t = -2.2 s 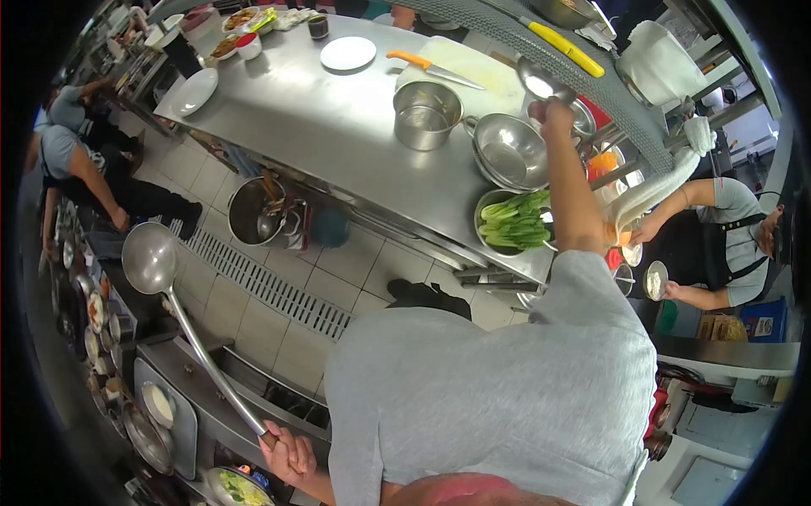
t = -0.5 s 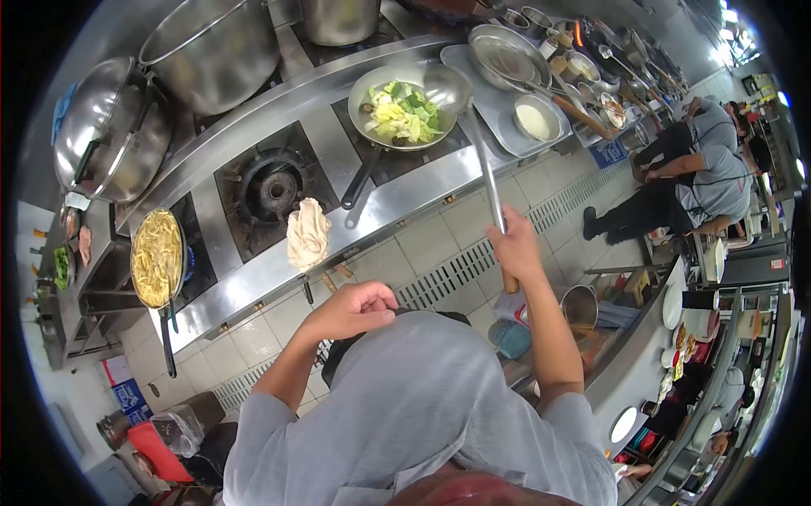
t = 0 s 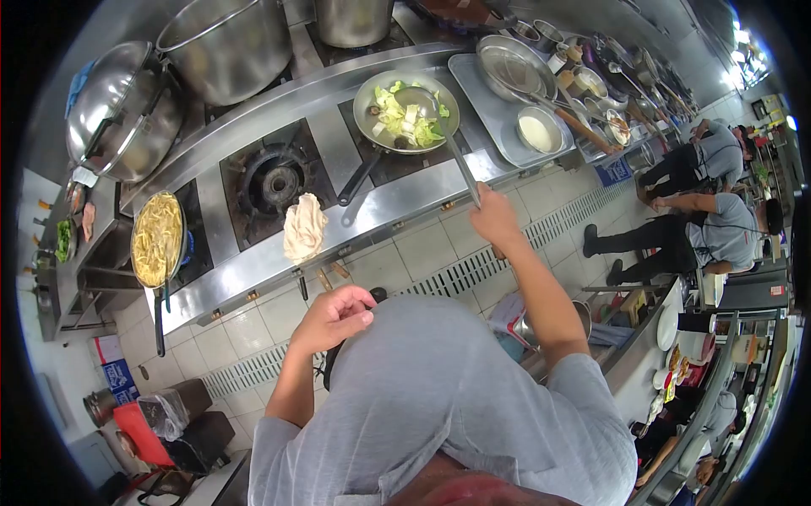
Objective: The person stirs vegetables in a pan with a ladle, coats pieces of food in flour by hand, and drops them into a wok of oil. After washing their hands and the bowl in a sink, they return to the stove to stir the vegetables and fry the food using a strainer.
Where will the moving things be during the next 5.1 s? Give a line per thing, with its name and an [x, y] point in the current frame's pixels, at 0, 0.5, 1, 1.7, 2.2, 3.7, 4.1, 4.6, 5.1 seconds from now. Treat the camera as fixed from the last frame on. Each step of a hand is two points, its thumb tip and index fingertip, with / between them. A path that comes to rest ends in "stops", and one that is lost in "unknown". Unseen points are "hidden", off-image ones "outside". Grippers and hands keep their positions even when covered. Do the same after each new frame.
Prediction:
long steel ladle with wooden grip: [454, 149] [461, 161] [465, 155] [464, 152] [465, 161] [454, 147] [458, 131] [466, 126] [470, 133]
left hand: [371, 317]/[371, 307] [385, 320]/[384, 309] stops
right hand: [475, 207]/[480, 190] [490, 221]/[493, 197] [492, 217]/[498, 195] [491, 213]/[495, 193] [497, 221]/[499, 204] [485, 195]/[486, 184] [488, 183]/[489, 168] [494, 179]/[497, 166] [495, 185]/[498, 173]

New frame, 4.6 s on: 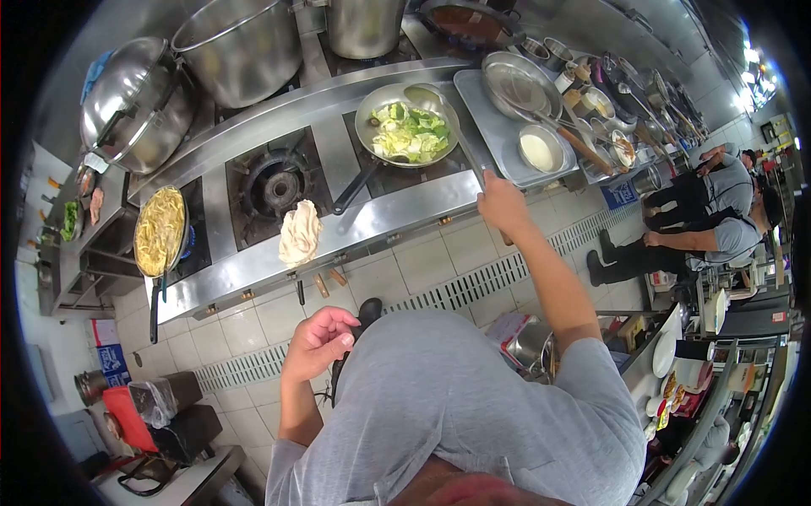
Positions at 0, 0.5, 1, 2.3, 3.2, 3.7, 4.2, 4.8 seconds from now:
long steel ladle with wooden grip: [463, 142] [466, 149] [459, 145] [424, 171] stops
left hand: [351, 338]/[354, 324] [355, 335]/[357, 321] [350, 327]/[354, 313] [480, 412]/[485, 403] [513, 494]/[512, 492] [564, 431]/[561, 431] [571, 431]/[568, 430] [567, 440]/[566, 437]
right hand: [485, 196]/[490, 183] [487, 203]/[492, 191] [481, 200]/[485, 187] [463, 363]/[506, 340] [510, 480]/[502, 473] outside/[529, 504] [575, 482]/[567, 486] [584, 448]/[583, 452]

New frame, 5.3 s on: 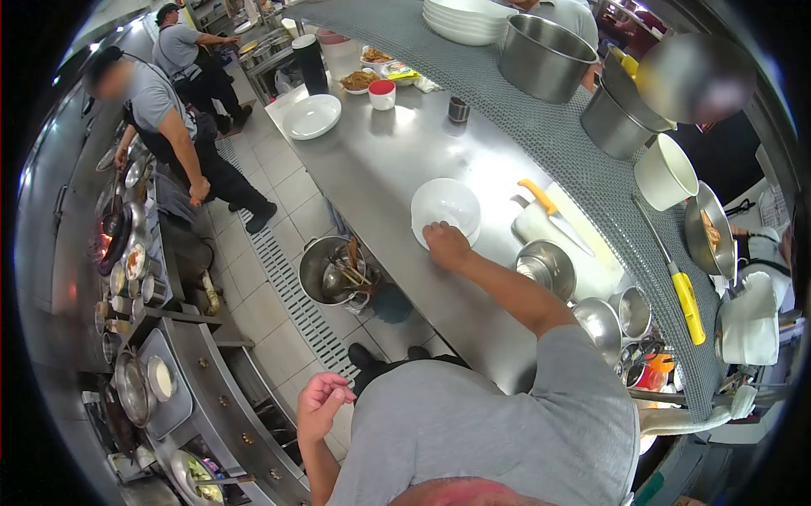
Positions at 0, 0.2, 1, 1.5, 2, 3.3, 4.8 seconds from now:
steel bowl of flour: hidden hidden [444, 156] [444, 156] [444, 156] [379, 210] [314, 414]
left hand: [342, 390]/[344, 381] [341, 399]/[342, 389] [366, 387]/[368, 380] [390, 256]/[383, 247] [403, 166]/[398, 175] [332, 229]/[334, 223] [328, 389]/[324, 395]
right hand: [435, 244]/[432, 238] [446, 250]/[440, 237] [407, 309]/[411, 300] [439, 315]/[445, 310] [445, 318]/[456, 313] [469, 270]/[467, 278] [328, 382]/[325, 365]

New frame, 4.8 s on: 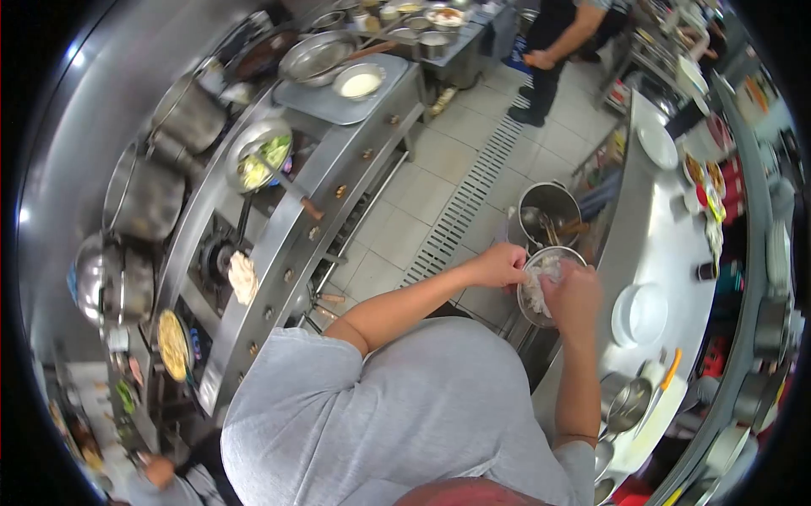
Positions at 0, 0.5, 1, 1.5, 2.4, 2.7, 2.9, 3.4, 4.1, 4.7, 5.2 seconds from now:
steel bowl of flour: [553, 286] [461, 240] [374, 131] [352, 60] [285, 40] [284, 47] [285, 53] [285, 55] [292, 31] [281, 29] [280, 38]
flour-coated piece of food: hidden hidden [407, 136] [356, 67] [275, 26] [266, 30] [275, 44] [264, 41] stops
flour-coated piece of food: hidden hidden hidden hidden hidden hidden hidden hidden [315, 45] [298, 47] [262, 34]
left hand: [526, 277]/[514, 274] [449, 246]/[437, 251] [384, 166]/[377, 174] [353, 109]/[349, 118] [289, 83]/[288, 89] [286, 83]/[287, 88] [287, 85]/[289, 89] [292, 96]/[293, 102] [298, 77]/[298, 84] [287, 70]/[288, 78] [289, 78]/[290, 86]
right hand: [548, 278]/[562, 269] [472, 226]/[475, 219] [409, 124]/[407, 119] [358, 54]/[351, 54] [269, 14]/[266, 15] [261, 24]/[260, 22] [269, 35]/[268, 36] [271, 29]/[269, 31] [312, 34]/[307, 35] [294, 36]/[290, 37] [259, 28]/[258, 27]

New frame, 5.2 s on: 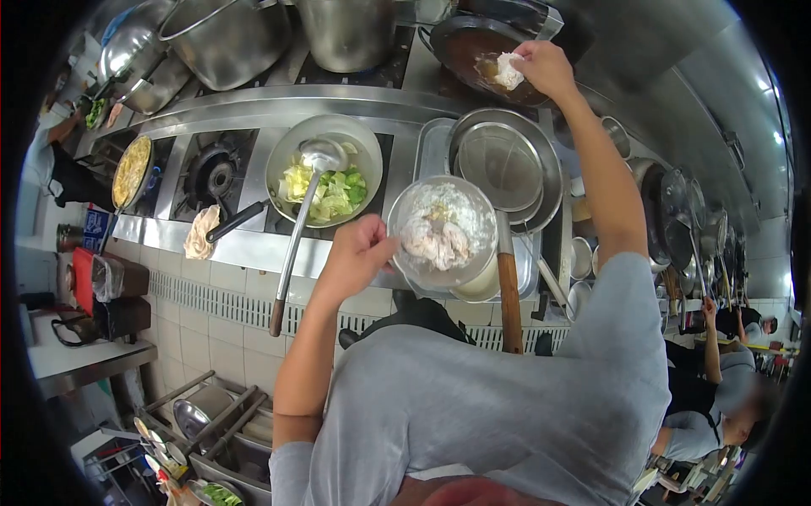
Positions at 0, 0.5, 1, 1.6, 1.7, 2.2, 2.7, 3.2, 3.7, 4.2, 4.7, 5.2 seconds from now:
steel bowl of flour: [442, 233] [417, 247] [445, 270] [475, 244] [473, 244] [443, 251] [435, 255] [462, 287] [465, 257] [452, 262] [378, 338] [289, 400]
flour-coated piece of food: [508, 71] [474, 75] hidden hidden hidden hidden hidden hidden hidden hidden hidden hidden
flour-coated piece of food: hidden hidden [424, 270] [536, 146] [545, 102] [526, 85] hidden hidden hidden hidden hidden hidden
flour-coated piece of food: hidden hidden hidden [463, 265] [463, 265] [463, 265] [463, 265] [447, 283] [468, 254] [530, 82] hidden hidden
left hand: [397, 240]/[383, 249] [376, 262]/[366, 272] [404, 270]/[390, 277] [429, 247]/[414, 254] [427, 249]/[411, 256] [399, 267]/[387, 277] [396, 263]/[381, 270] [418, 285]/[406, 289] [425, 257]/[413, 262] [408, 271]/[396, 280] [330, 348]/[323, 356] [251, 409]/[249, 411]
right hand: [516, 61]/[518, 56] [470, 46]/[476, 40] [431, 279]/[427, 257] [541, 145]/[538, 123] [549, 100]/[548, 85] [534, 79]/[534, 73] [458, 270]/[472, 250] [461, 291]/[453, 263] [477, 265]/[471, 246] [530, 81]/[535, 73] [591, 107]/[599, 92] [504, 354]/[508, 351]

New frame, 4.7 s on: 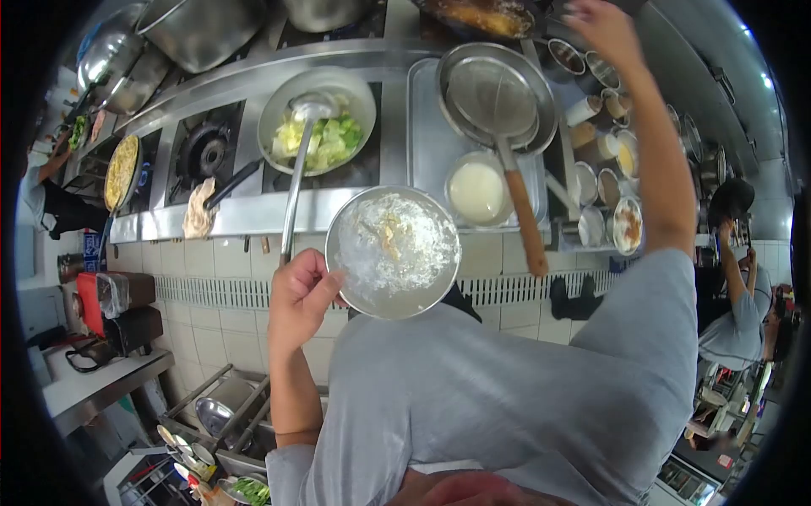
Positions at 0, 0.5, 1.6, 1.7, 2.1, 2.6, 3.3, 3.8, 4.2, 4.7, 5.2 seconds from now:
steel bowl of flour: [393, 252] [303, 351] [295, 364] [295, 363] [262, 371] [163, 364] [106, 301] [74, 283] [63, 250] [52, 226] [49, 193]
left hand: [341, 271]/[334, 281] [262, 369]/[260, 373] [268, 391]/[267, 394] [267, 390]/[265, 392] [245, 400]/[247, 403] [161, 388]/[164, 390] [104, 320]/[107, 324] [73, 297]/[75, 301] [61, 263]/[62, 267] [50, 237]/[51, 240] [47, 202]/[46, 205]
right hand: [570, 17]/[576, 6] [525, 284]/[529, 280] [453, 238]/[468, 233] [454, 238]/[473, 228] [392, 295]/[405, 290] [175, 337]/[180, 335] [81, 296]/[84, 294] [57, 284]/[60, 284] [50, 242]/[52, 245] [46, 194]/[48, 201] [61, 149]/[63, 152]

